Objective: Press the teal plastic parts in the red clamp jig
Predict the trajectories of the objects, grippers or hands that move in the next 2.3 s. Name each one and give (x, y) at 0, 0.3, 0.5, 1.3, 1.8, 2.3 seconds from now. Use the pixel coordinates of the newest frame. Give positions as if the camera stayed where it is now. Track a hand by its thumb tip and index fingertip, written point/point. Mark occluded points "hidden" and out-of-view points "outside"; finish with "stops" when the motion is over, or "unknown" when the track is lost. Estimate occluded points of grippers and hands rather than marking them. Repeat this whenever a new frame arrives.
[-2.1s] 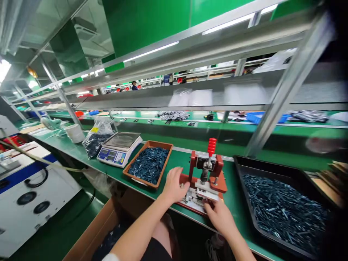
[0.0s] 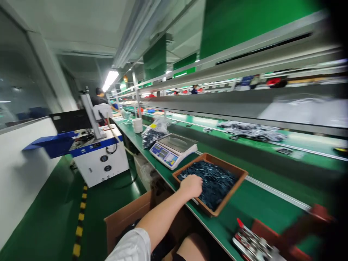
small teal plastic part: hidden hidden (225, 196) outside hidden hidden
left hand: (200, 181)/(201, 183) (205, 172)/(208, 179) (231, 202)/(229, 195) outside outside outside

